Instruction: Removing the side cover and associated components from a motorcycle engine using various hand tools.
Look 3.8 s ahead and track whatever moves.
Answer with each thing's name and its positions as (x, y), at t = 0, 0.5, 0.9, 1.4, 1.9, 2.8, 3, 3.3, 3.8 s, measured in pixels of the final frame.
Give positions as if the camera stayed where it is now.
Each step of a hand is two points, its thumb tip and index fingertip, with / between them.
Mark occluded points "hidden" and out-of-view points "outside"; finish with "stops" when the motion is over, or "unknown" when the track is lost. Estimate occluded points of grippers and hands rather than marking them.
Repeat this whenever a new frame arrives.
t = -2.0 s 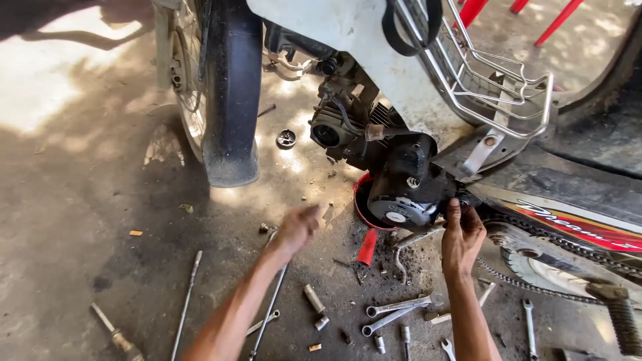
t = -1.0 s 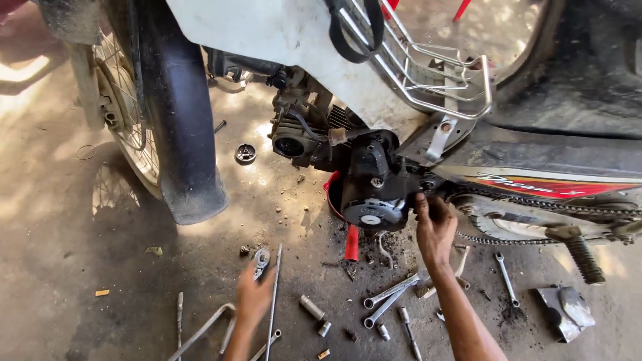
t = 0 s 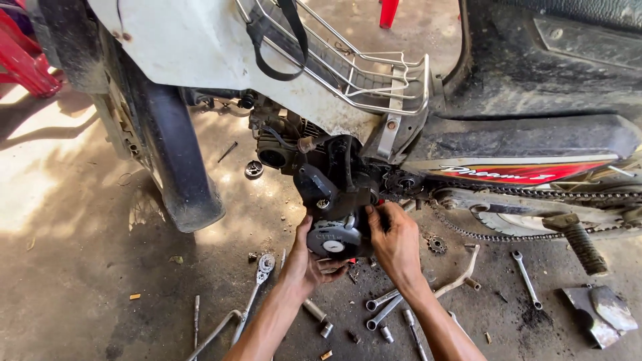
black and silver engine side cover: (337, 206) (276, 175) (302, 122) (297, 156) (353, 54) (393, 85) stops
left hand: (310, 216)/(329, 237) (279, 184)/(209, 168) (330, 127)/(267, 70) (344, 172)/(288, 158) (376, 78)/outside (300, 230)/(285, 181) (277, 301)/(284, 302) (321, 332)/(315, 309) (301, 344)/(299, 342)
right hand: (370, 210)/(373, 222) (327, 207)/(302, 213) (322, 159)/(295, 157) (307, 203)/(296, 196) (258, 123)/(263, 133) (381, 338)/(384, 344) (396, 340)/(401, 336) (361, 224)/(371, 200) (337, 248)/(333, 239)

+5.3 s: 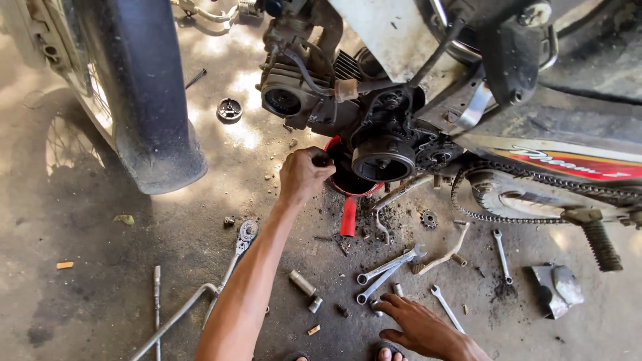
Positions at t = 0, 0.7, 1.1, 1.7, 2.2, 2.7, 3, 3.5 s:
small oily black bolt: (322, 160) (314, 148) (331, 145) (338, 165) (307, 194) hidden hidden hidden
left hand: (334, 168)/(331, 162) (327, 152)/(322, 147) (335, 144)/(335, 136) (342, 150)/(341, 142) (324, 198)/(313, 180) (283, 308)/(263, 286) (303, 304)/(268, 272) (358, 260)/(345, 250)
right hand: (379, 335)/(373, 307) (379, 345)/(371, 317) (378, 345)/(370, 318) (376, 347)/(368, 320) (376, 344)/(367, 318) (375, 325)/(370, 316) (366, 298)/(369, 274) (401, 244)/(373, 230)

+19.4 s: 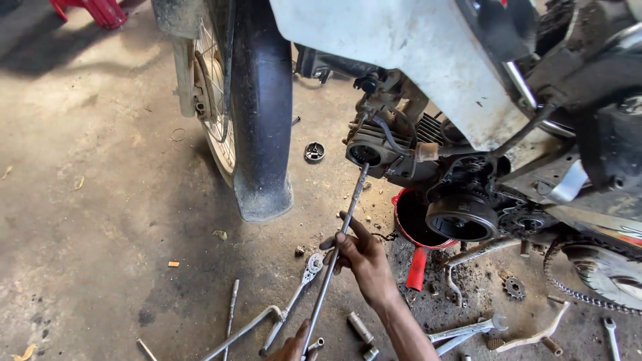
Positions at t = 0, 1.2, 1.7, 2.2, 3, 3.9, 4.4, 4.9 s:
silver T-handle socket wrench: (336, 253) (310, 326) (344, 317) stops
dark steel T-handle socket wrench: hidden outside outside (293, 314) (333, 236) (336, 241) (326, 238) (331, 237)
left hand: (318, 353)/(307, 315) outside unknown
right hand: (340, 238)/(340, 213) (336, 322)/(333, 310) (396, 306)/(396, 295) (294, 313)/(278, 299) (354, 196)/(336, 189) (317, 270)/(310, 267) (314, 276)/(304, 269) (319, 267)/(315, 255)

